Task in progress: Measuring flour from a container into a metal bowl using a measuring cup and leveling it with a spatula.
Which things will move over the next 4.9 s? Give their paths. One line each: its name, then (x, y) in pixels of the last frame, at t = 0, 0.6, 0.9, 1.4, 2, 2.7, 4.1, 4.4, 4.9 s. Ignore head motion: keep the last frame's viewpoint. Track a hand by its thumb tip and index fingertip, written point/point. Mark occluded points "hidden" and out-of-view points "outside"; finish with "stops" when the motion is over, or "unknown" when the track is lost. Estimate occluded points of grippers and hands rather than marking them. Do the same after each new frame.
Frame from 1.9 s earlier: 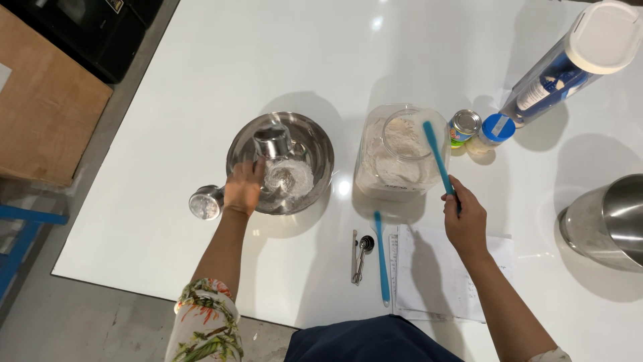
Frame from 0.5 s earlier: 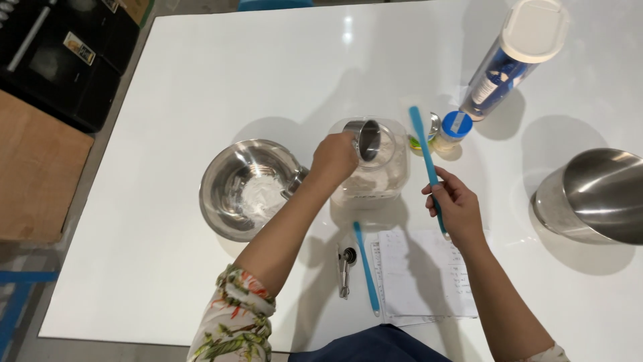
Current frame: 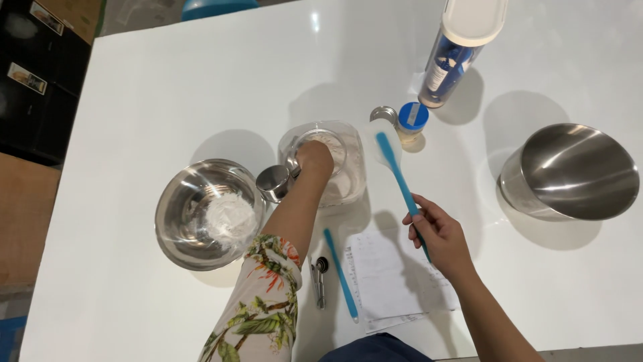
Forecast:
set of steel measuring cups: (281, 177) (285, 157) (272, 168) (325, 162) (321, 162) (321, 160) stops
blue spatula with translucent head: (399, 181) (410, 174) (406, 174) (404, 172) (368, 170) (353, 176) (359, 163) (356, 167) (352, 167)
left hand: (322, 161)/(318, 159) (321, 168)/(328, 168) (322, 171)/(323, 176) (314, 163)/(315, 171) (309, 169)/(305, 178) (319, 162)/(309, 174) (310, 166)/(312, 171) (306, 167)/(311, 169) (307, 171)/(311, 170)
right hand: (417, 218)/(411, 198) (427, 210)/(420, 192) (423, 209)/(417, 193) (421, 209)/(414, 190) (395, 201)/(386, 180) (379, 199)/(369, 181) (383, 190)/(375, 171) (380, 192)/(372, 174) (376, 195)/(368, 175)

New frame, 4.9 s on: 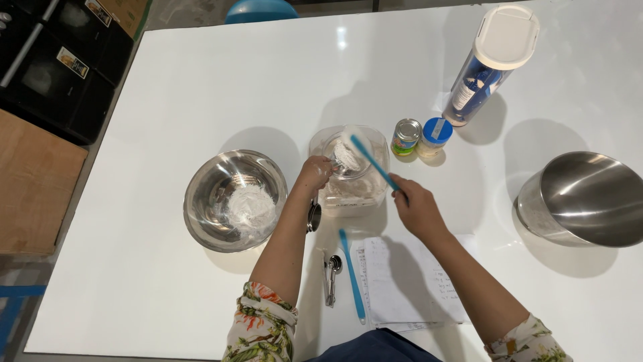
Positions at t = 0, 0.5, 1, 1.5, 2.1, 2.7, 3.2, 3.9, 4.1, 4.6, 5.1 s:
set of steel measuring cups: (346, 157) (343, 159) (343, 157) (341, 158) (343, 157) (340, 151) (245, 175) (231, 185) (228, 183) (223, 184) (217, 189)
blue spatula with translucent head: (376, 166) (369, 172) (376, 171) (369, 179) (381, 167) (385, 165) (377, 175) (370, 177) stops
left hand: (330, 169)/(334, 168) (327, 168)/(332, 170) (325, 168)/(329, 172) (324, 168)/(330, 168) (324, 170)/(330, 169) (316, 166)/(324, 166) (235, 192)/(239, 190) (218, 217)/(220, 210) (213, 219)/(215, 207) (208, 224)/(211, 209) (205, 214)/(210, 207)
right hand: (397, 194)/(391, 176) (386, 198)/(383, 180) (392, 197)/(388, 179) (389, 206)/(383, 187) (401, 194)/(396, 174) (402, 195)/(399, 175) (394, 203)/(388, 184) (388, 211)/(382, 189) stops

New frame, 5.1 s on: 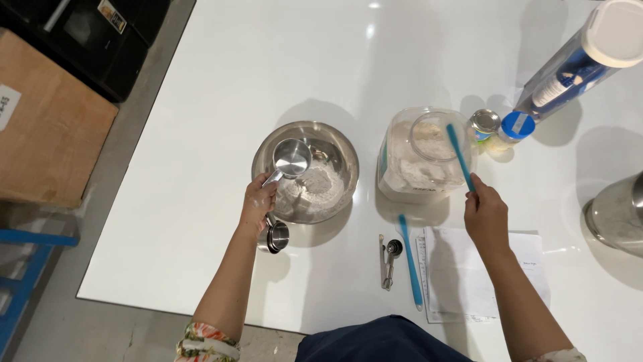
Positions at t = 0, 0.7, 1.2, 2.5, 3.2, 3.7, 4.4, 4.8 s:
set of steel measuring cups: (290, 159) (437, 135) (370, 143) (421, 152) (426, 151) stops
blue spatula with translucent head: (462, 161) (506, 171) (530, 190) (517, 185) (497, 166) (473, 166) (470, 163) (465, 166)
left hand: (277, 183)/(280, 177) (424, 145)/(426, 140) (412, 149)/(408, 151) (422, 155)/(420, 159) (411, 153)/(413, 161) stops
right hand: (474, 196)/(474, 174) (514, 211)/(513, 190) (547, 234)/(541, 212) (536, 225)/(527, 205) (516, 197)/(511, 175) (494, 193)/(485, 174) (491, 191)/(483, 171) (483, 193)/(476, 174)

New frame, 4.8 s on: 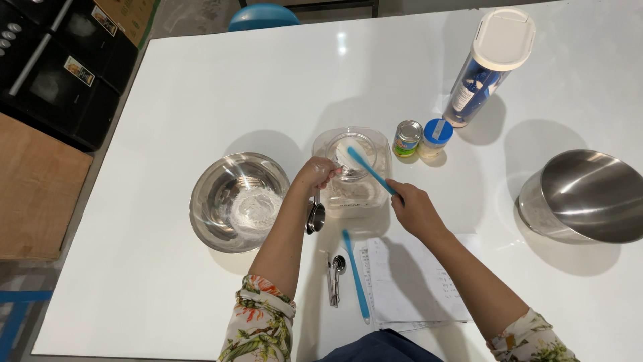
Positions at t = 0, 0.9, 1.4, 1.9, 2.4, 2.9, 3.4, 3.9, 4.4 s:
set of steel measuring cups: (350, 161) (349, 157) (347, 157) (348, 154) (344, 153) (333, 155) (260, 171) (226, 196) (217, 186)
blue spatula with translucent head: (375, 174) (380, 169) (384, 165) (379, 171) (383, 164) (383, 169) (380, 169) (371, 175) (373, 173)
left hand: (340, 167)/(337, 173) (340, 166)/(336, 172) (336, 164)/(339, 170) (334, 161)/(337, 168) (334, 160)/(333, 166) (316, 161)/(321, 169) (242, 182)/(250, 187) (225, 225)/(223, 217) (205, 227)/(204, 205)
right hand: (394, 198)/(387, 180) (398, 193)/(391, 176) (402, 189)/(396, 172) (400, 198)/(393, 178) (402, 192)/(398, 173) (401, 196)/(396, 179) (397, 198)/(392, 180) (386, 203)/(384, 184) (387, 206)/(384, 186)

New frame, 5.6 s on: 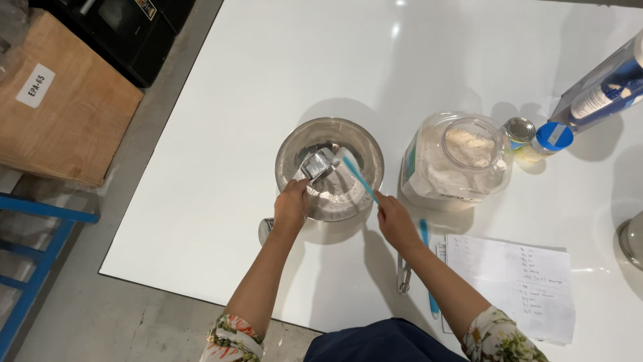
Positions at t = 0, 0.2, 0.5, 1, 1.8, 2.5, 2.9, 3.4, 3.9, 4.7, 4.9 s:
set of steel measuring cups: (318, 165) (315, 164) (318, 158) (314, 161) (306, 159) (314, 160) (320, 160) (325, 172) (286, 151) (348, 247) (356, 234)
blue spatula with translucent head: (363, 182) (364, 164) (362, 169) (364, 188) (369, 161) (366, 153) (363, 168) (357, 161) (412, 168) (383, 255) (383, 243)
left hand: (303, 192)/(309, 182) (302, 191)/(307, 180) (304, 193)/(308, 178) (295, 193)/(301, 173) (291, 176)/(295, 173) (300, 184)/(304, 176) (295, 187)/(305, 170) (297, 193)/(309, 178) (271, 183)/(273, 170) (339, 262)/(342, 256) (351, 248)/(352, 241)
right hand: (381, 210)/(377, 190) (379, 200)/(376, 180) (372, 201)/(371, 184) (369, 198)/(364, 190) (377, 191)/(377, 174) (370, 194)/(369, 174) (375, 196)/(373, 186) (378, 185)/(377, 180) (427, 203)/(418, 200) (388, 263)/(385, 261) (383, 266)/(388, 250)

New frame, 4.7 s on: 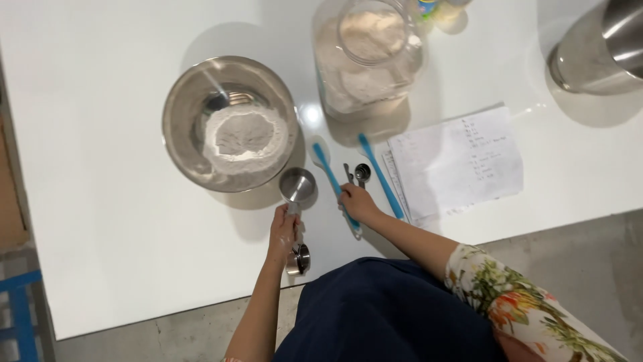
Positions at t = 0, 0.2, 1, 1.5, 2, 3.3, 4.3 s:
set of steel measuring cups: (296, 196) (299, 179) (304, 196) (304, 196) (304, 196) (304, 196) (307, 201)
steel mixing bowl with flour: (230, 124) (230, 124) (223, 112) (217, 126) (214, 119) (219, 107) (226, 109)
left hand: (294, 215)/(295, 206) (300, 195)/(300, 186) (243, 173)/(231, 165) (238, 178)/(244, 172) (235, 179)/(243, 176) (239, 156)/(232, 158) (325, 231)/(289, 219)
right hand: (342, 193)/(340, 191) (337, 198)/(337, 180) (372, 204)/(366, 201) (380, 200)/(374, 197) (382, 177)/(381, 163) (389, 84)/(404, 35) (459, 219)/(456, 195)

